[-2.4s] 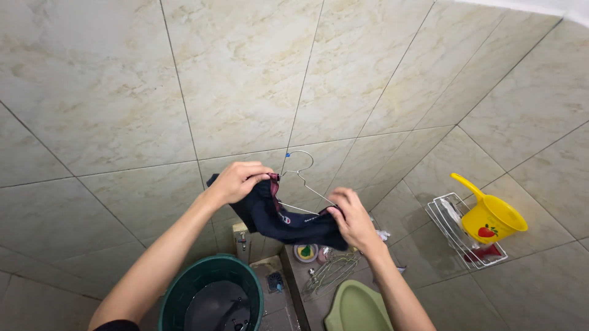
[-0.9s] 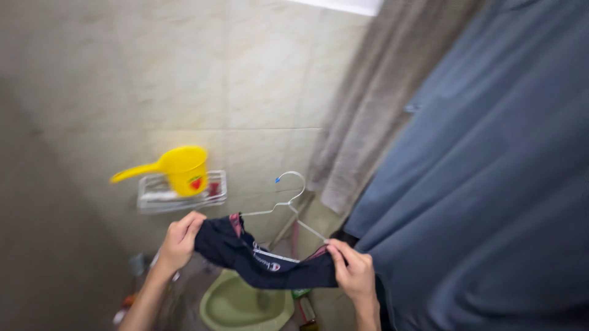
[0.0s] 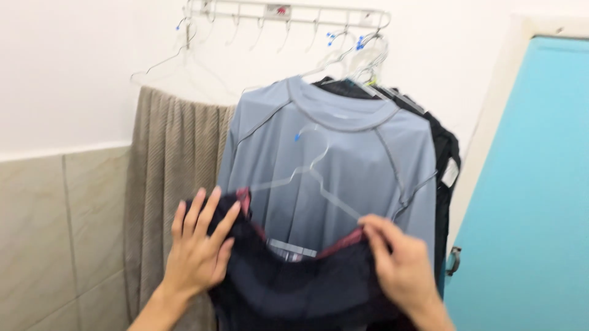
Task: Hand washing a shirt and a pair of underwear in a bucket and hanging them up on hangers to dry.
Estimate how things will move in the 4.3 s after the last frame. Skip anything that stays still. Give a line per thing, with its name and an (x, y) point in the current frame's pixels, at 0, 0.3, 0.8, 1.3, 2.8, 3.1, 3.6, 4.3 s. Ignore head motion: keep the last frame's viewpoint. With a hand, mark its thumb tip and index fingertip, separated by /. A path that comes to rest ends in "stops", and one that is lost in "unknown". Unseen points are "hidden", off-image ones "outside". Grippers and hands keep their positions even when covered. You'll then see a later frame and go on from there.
navy underwear with red waistband: (294, 290) (331, 171) (334, 147) (326, 149) hidden hidden hidden hidden
wire hanger with blue tip: (306, 179) (344, 70) (338, 70) (331, 74) hidden hidden hidden hidden
left hand: (230, 241)/(234, 206) (275, 133)/(281, 94) (280, 109)/(284, 82) (275, 146)/(280, 116) unknown
right hand: (368, 231)/(366, 221) (406, 112)/(403, 110) (387, 87)/(385, 86) (370, 132)/(382, 98) outside outside unknown

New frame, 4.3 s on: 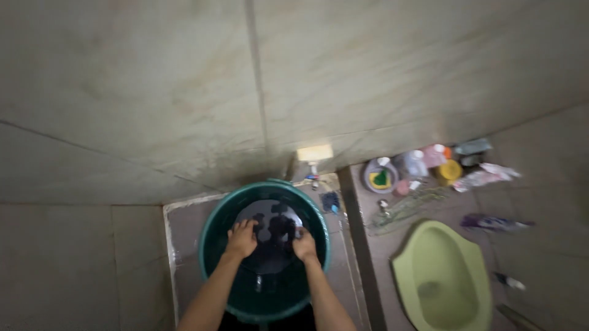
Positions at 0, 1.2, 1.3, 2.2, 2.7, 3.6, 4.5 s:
dark grey underwear with red waistband: (276, 234) (253, 247) (250, 255) (234, 268) (227, 288) (214, 306) outside
left hand: (253, 237)/(256, 223) (247, 242)/(249, 239) (241, 243)/(243, 243) (219, 259)/(214, 256) (208, 263)/(197, 260) (208, 295)/(204, 268) (222, 325)/(236, 287)
right hand: (296, 241)/(297, 229) (260, 251)/(262, 249) (259, 253)/(265, 250) (262, 261)/(257, 240) (273, 278)/(262, 260) (230, 288)/(232, 263) outside/(267, 262)

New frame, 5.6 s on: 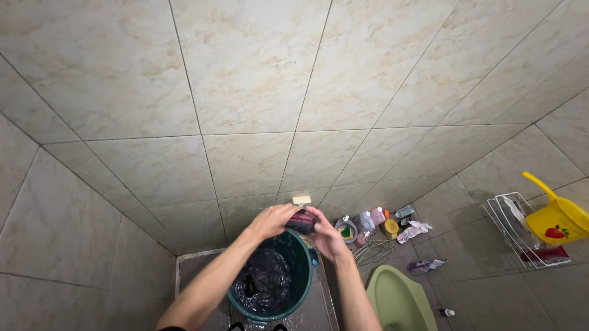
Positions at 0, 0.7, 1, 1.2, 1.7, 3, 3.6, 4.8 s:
dark grey underwear with red waistband: (301, 221) (298, 237) (290, 230) (288, 231) (282, 233) (292, 229) (285, 232) (296, 216)
left hand: (285, 223)/(300, 206) (294, 229)/(307, 223) (279, 233)/(290, 222) (279, 232)/(280, 227) (271, 245)/(268, 241) (283, 230)/(284, 226) (274, 245)/(274, 242) (296, 190)/(299, 186)
right hand: (316, 227)/(307, 209) (302, 233)/(286, 233) (282, 241)/(281, 239) (285, 239)/(288, 240) (288, 236)/(290, 230) (288, 237)/(294, 235) (291, 236)/(291, 228) (311, 227)/(312, 227)

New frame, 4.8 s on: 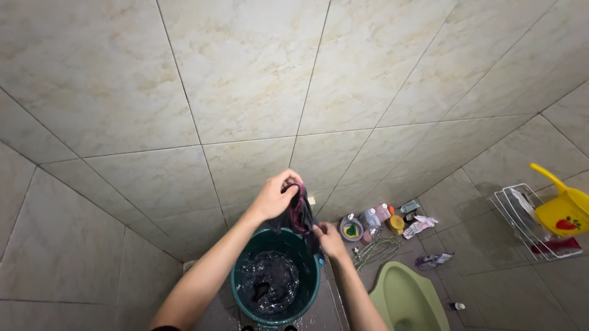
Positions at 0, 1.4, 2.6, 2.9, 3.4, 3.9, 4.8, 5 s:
dark grey underwear with red waistband: (298, 213) (295, 212) (296, 224) (289, 233) (289, 247) (337, 236) (373, 238) (367, 236)
left hand: (296, 187)/(299, 184) (247, 190)/(248, 184) (221, 196)/(226, 189) (219, 206)/(224, 197) (282, 238)/(296, 215) (339, 233)/(346, 228) (368, 224)/(373, 228) (365, 226)/(368, 228)
right hand: (314, 224)/(315, 224) (357, 212)/(356, 203) (369, 237)/(372, 228) (360, 243)/(360, 234) (310, 236)/(311, 226) (341, 259)/(349, 230) (397, 250)/(392, 244) (388, 248)/(385, 243)

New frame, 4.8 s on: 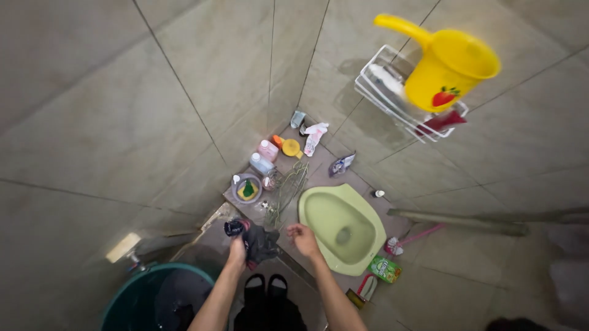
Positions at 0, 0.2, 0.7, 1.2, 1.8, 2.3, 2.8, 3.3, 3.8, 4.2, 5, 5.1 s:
dark grey underwear with red waistband: (256, 242) (258, 232) (263, 226) (263, 228) (288, 234) (264, 259) (149, 324) outside outside outside outside outside
wire hanger with blue tip: hidden hidden hidden (302, 190) (306, 224) (314, 292) (291, 304) (262, 319) outside outside outside outside
left hand: (241, 229)/(251, 227) (249, 222)/(254, 221) (259, 222)/(263, 221) (257, 222)/(261, 220) (280, 228)/(283, 227) (207, 257)/(216, 249) outside/(4, 325) outside outside outside outside outside
right hand: (292, 233)/(285, 229) (292, 223)/(287, 219) (282, 203)/(282, 191) (301, 196)/(303, 196) (291, 212)/(288, 202) (318, 221)/(316, 218) (251, 276)/(249, 267) (206, 293)/(200, 285) outside/(183, 319) outside outside outside

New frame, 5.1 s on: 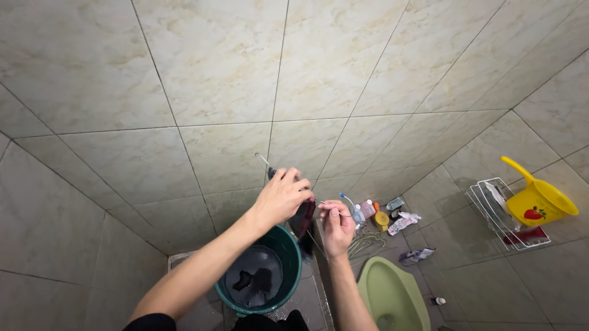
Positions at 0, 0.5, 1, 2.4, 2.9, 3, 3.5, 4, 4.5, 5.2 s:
dark grey underwear with red waistband: (302, 221) (276, 216) (276, 208) (311, 209) (331, 230) (339, 226) (411, 262) (474, 312) outside outside
wire hanger with blue tip: (313, 208) (312, 194) (272, 175) (323, 190) (356, 201) (371, 203) (458, 251) (524, 289) outside outside
left hand: (301, 200)/(310, 196) (299, 186)/(306, 181) (256, 170)/(268, 161) (276, 180)/(283, 174) (283, 181)/(286, 178) (303, 185)/(307, 177) (371, 188)/(380, 180) (475, 251)/(480, 249) (542, 291)/(551, 291) outside
right hand: (334, 209)/(328, 205) (295, 237)/(293, 221) (325, 230)/(319, 233) (361, 216)/(358, 211) (394, 234)/(394, 229) (404, 240)/(404, 236) (496, 308)/(494, 302) outside outside outside

